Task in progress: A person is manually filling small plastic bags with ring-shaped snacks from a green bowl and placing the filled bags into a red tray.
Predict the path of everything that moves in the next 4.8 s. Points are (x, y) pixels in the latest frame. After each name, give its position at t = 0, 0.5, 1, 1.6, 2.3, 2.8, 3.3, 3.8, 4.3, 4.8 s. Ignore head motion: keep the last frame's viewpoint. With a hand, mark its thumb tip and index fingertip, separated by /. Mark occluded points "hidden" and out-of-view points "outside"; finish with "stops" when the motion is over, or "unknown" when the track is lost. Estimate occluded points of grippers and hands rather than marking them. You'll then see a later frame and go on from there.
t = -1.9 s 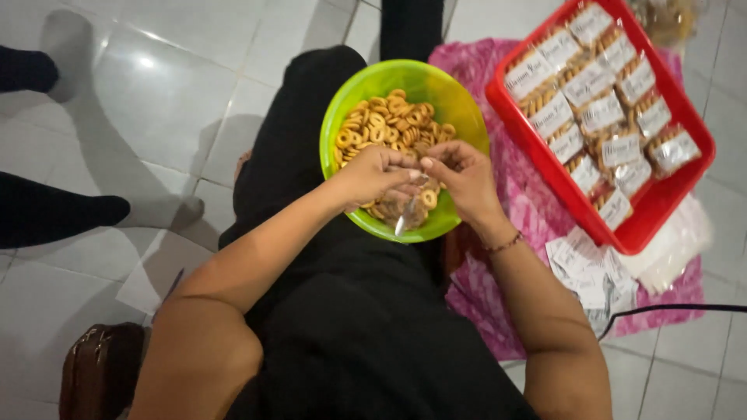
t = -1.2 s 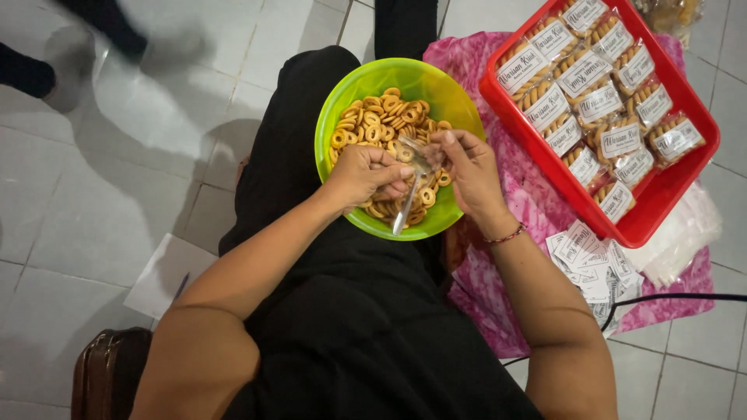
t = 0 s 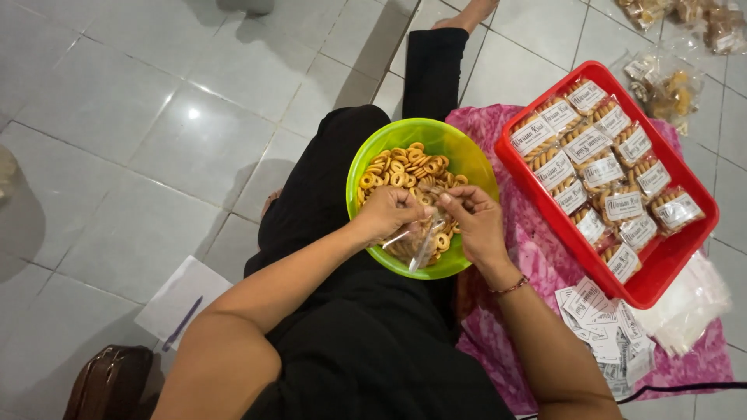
small clear plastic bag: (418, 225) (424, 222) (418, 224) (424, 215) (409, 223) (403, 195) (405, 199) (428, 134) (422, 144) (409, 144)
metal spoon: (423, 247) (423, 247) (423, 247) (423, 247) (423, 247) (439, 241) (441, 235) (439, 249) (431, 252) (439, 226)
left hand: (426, 212)/(418, 214) (426, 206)/(423, 202) (424, 215)/(420, 197) (430, 209)/(426, 193) (416, 215)/(420, 208) (405, 193)/(402, 182) (407, 196)/(403, 185) (433, 132)/(432, 124) (419, 144)/(422, 143) (415, 142)/(415, 138)
right hand: (442, 197)/(449, 190) (440, 193)/(452, 191) (442, 206)/(451, 191) (438, 202)/(448, 197) (428, 212)/(431, 208) (424, 254)/(416, 254) (434, 268)/(419, 264) (432, 287)/(417, 283) (436, 277)/(431, 269) (434, 245)/(436, 233)

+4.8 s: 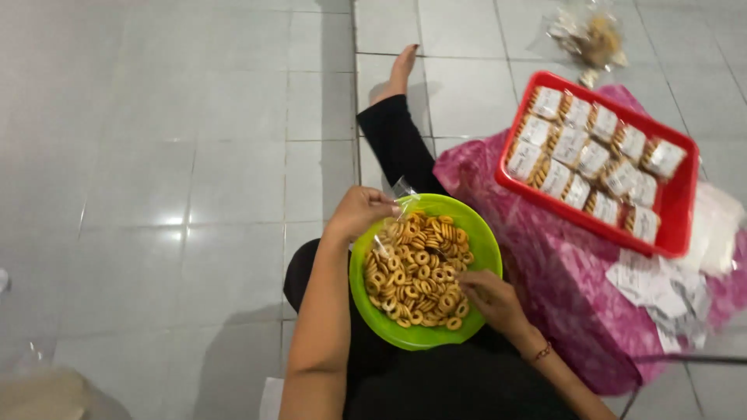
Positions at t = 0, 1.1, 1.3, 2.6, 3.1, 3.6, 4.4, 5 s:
small clear plastic bag: (393, 216) (398, 221) (398, 200) (417, 196) (416, 194) (415, 199) (416, 203) (423, 217)
metal spoon: (458, 274) (467, 256) (462, 254) (489, 239) (471, 255) (455, 251) (455, 252) (497, 238)
left hand: (398, 213)/(396, 208) (405, 213)/(395, 214) (400, 192)/(395, 189) (420, 190)/(421, 184) (419, 190)/(421, 184) (420, 192)/(422, 187) (421, 198)/(425, 192) (423, 214)/(427, 207)
right hand: (462, 290)/(458, 281) (475, 265)/(471, 257) (480, 259)/(469, 254) (515, 246)/(518, 233) (503, 248)/(504, 238) (478, 252)/(482, 240) (472, 248)/(473, 235) (542, 233)/(545, 224)

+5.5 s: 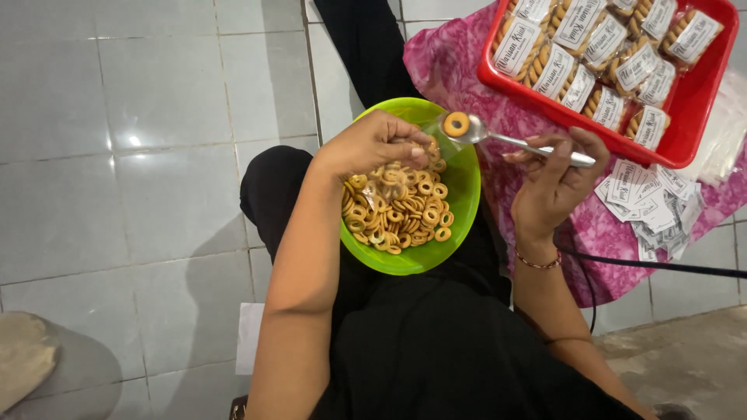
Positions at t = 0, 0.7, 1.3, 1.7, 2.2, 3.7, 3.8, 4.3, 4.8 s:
small clear plastic bag: (418, 152) (427, 133) (465, 121) (455, 115) (448, 108) (422, 96) (428, 98) (422, 96) (414, 90)
metal spoon: (518, 142) (488, 152) (497, 136) (498, 134) (498, 135) (479, 184) (470, 182) (452, 186) (436, 188)
ring-shaped snack: (456, 125) (429, 147) (447, 125) (447, 125) (420, 122) (373, 114) stops
left hand: (418, 150)/(430, 140) (434, 125)/(431, 123) (418, 120)/(437, 94) (420, 119)/(432, 102) (412, 102)/(425, 88) (377, 89)/(388, 80) stops
right hand: (574, 144)/(585, 128) (531, 166)/(529, 153) (551, 177)/(550, 155) (558, 175)/(558, 158) (559, 176)/(562, 160) (528, 177)/(528, 164) (510, 177)/(510, 164) (479, 176)/(479, 160) (458, 184)/(459, 170)

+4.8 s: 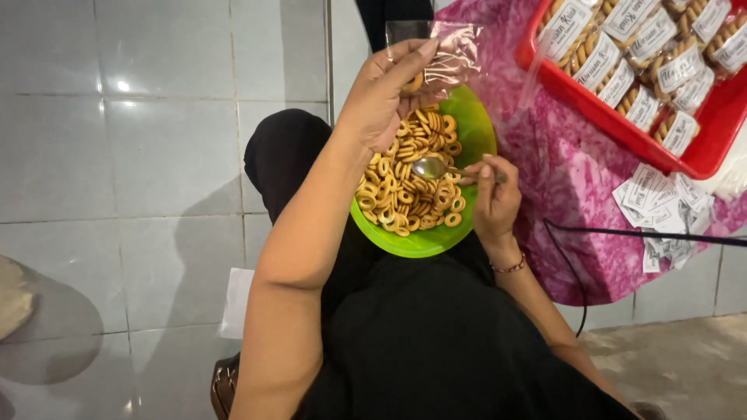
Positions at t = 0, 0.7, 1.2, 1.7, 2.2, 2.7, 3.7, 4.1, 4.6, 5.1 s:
small clear plastic bag: (461, 61) (457, 50) (455, 45) (452, 44) (452, 41) (456, 37) (465, 30) (464, 30) (466, 29) (456, 35)
metal spoon: (459, 171) (471, 167) (473, 162) (504, 156) (561, 144) (577, 144) (583, 153) (584, 152) (579, 154) (607, 135)
ring-shaped snack: (412, 82) (408, 74) (406, 69) (402, 65) (402, 63) (409, 67) (421, 74) (420, 65) (421, 67) (419, 74)
ring-shaped snack: hidden (418, 170) (422, 166) (437, 160) (481, 138) (490, 135) (503, 141) (503, 141) (497, 144) (523, 102)
left hand: (424, 55)/(438, 46) (419, 42)/(434, 37) (418, 36)/(423, 37) (416, 29)/(428, 30) (415, 25)/(430, 32) (424, 34)/(432, 44) (440, 54)/(443, 32) (433, 34)/(440, 30) (435, 38)/(443, 32) (433, 45)/(441, 36)
right hand: (482, 170)/(485, 156) (503, 159)/(501, 149) (516, 148)/(511, 139) (569, 141)/(571, 125) (660, 134)/(664, 117) (685, 135)/(690, 120) (692, 150)/(698, 131) (693, 151)/(697, 132) (687, 151)/(687, 130) (712, 148)/(723, 124)

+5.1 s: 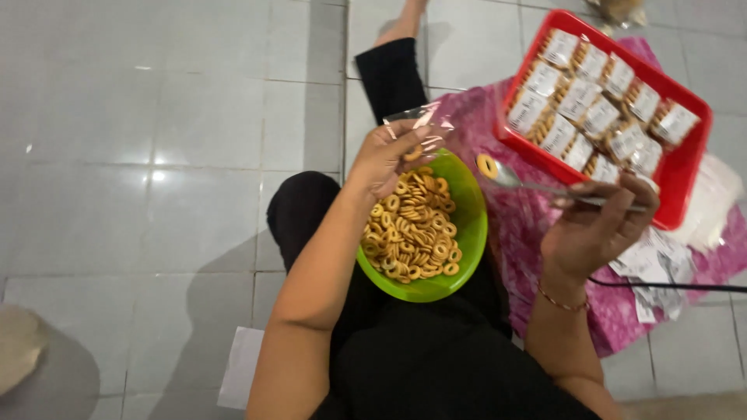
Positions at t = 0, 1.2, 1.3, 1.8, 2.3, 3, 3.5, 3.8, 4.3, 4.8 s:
small clear plastic bag: (438, 126) (460, 149) (465, 149) (458, 148) (468, 152) (466, 150) (459, 146) (455, 147) (449, 159) (462, 175)
metal spoon: (554, 190) (515, 165) (502, 158) (525, 164) (511, 158) (500, 165) (521, 160) (512, 168) (501, 178) (500, 194)
ring-shaped snack: (412, 152) (420, 169) (424, 169) (423, 168) (428, 170) (428, 168) (424, 167) (419, 164) (411, 179) (417, 189)
ring-shaped snack: (487, 166) (459, 143) (450, 148) (448, 156) (431, 143) (425, 144) (423, 142) (418, 140) (406, 155) (414, 165)
left hand: (421, 132)/(427, 127) (440, 149)/(438, 142) (442, 151)/(439, 144) (440, 151)/(444, 144) (445, 156)/(448, 151) (442, 151)/(446, 149) (439, 147)/(449, 140) (435, 144)/(443, 139) (420, 156)/(428, 154) (415, 171)/(428, 162)
right hand: (629, 195)/(632, 178) (557, 177)/(563, 158) (543, 173)/(546, 158) (604, 188)/(619, 167) (572, 184)/(561, 168) (551, 196)/(541, 175) (575, 193)/(568, 171) (571, 202)/(558, 181) (559, 210)/(549, 191) (555, 226)/(546, 208)

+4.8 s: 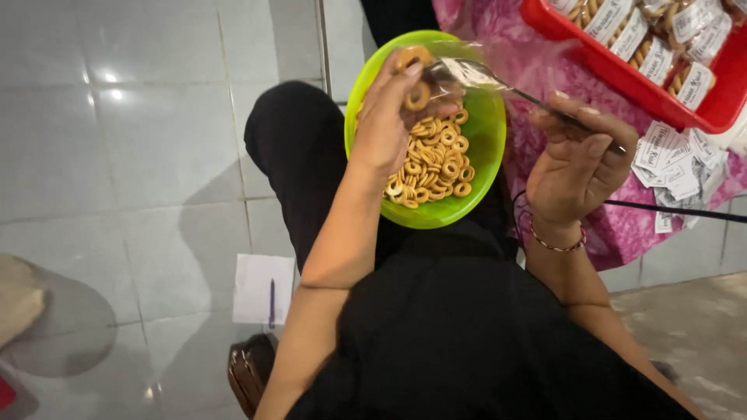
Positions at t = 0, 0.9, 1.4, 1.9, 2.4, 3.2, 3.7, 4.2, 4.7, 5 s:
small clear plastic bag: (479, 72) (420, 62) (424, 62) (428, 61) (428, 59) (435, 55) (447, 57) (472, 64) (487, 64) (491, 57)
metal spoon: (531, 100) (524, 128) (480, 131) (483, 130) (482, 130) (513, 120) (648, 80) (581, 91) (523, 84) (543, 73)
ring-shaped snack: (417, 97) (378, 74) (379, 79) (379, 79) (380, 79) (384, 79) (396, 86) (414, 92) (430, 94) (433, 96)
ring-shaped snack: (412, 61) (380, 59) (361, 57) (361, 57) (362, 55) (366, 49) (384, 51) (410, 58) (421, 55) (426, 55)
ring-shaped snack: hidden hidden hidden (409, 144) (409, 144) (433, 126) (517, 49) (445, 80) (421, 89) (420, 91)
left hand: (413, 71)/(430, 55) (361, 60)/(370, 43) (365, 62)/(378, 54) (364, 61)/(377, 52) (365, 60)/(380, 48) (370, 57)/(384, 42) (389, 63)/(402, 50) (411, 69)/(425, 58) (420, 69)/(437, 48) (433, 81)/(439, 50)
right hand: (603, 143)/(594, 118) (607, 129)/(590, 111) (513, 121)/(506, 109) (522, 117)/(517, 104) (523, 118)/(514, 108) (572, 106)/(562, 98) outside (670, 118)/(675, 87) (603, 131)/(608, 108) (640, 143)/(638, 109)

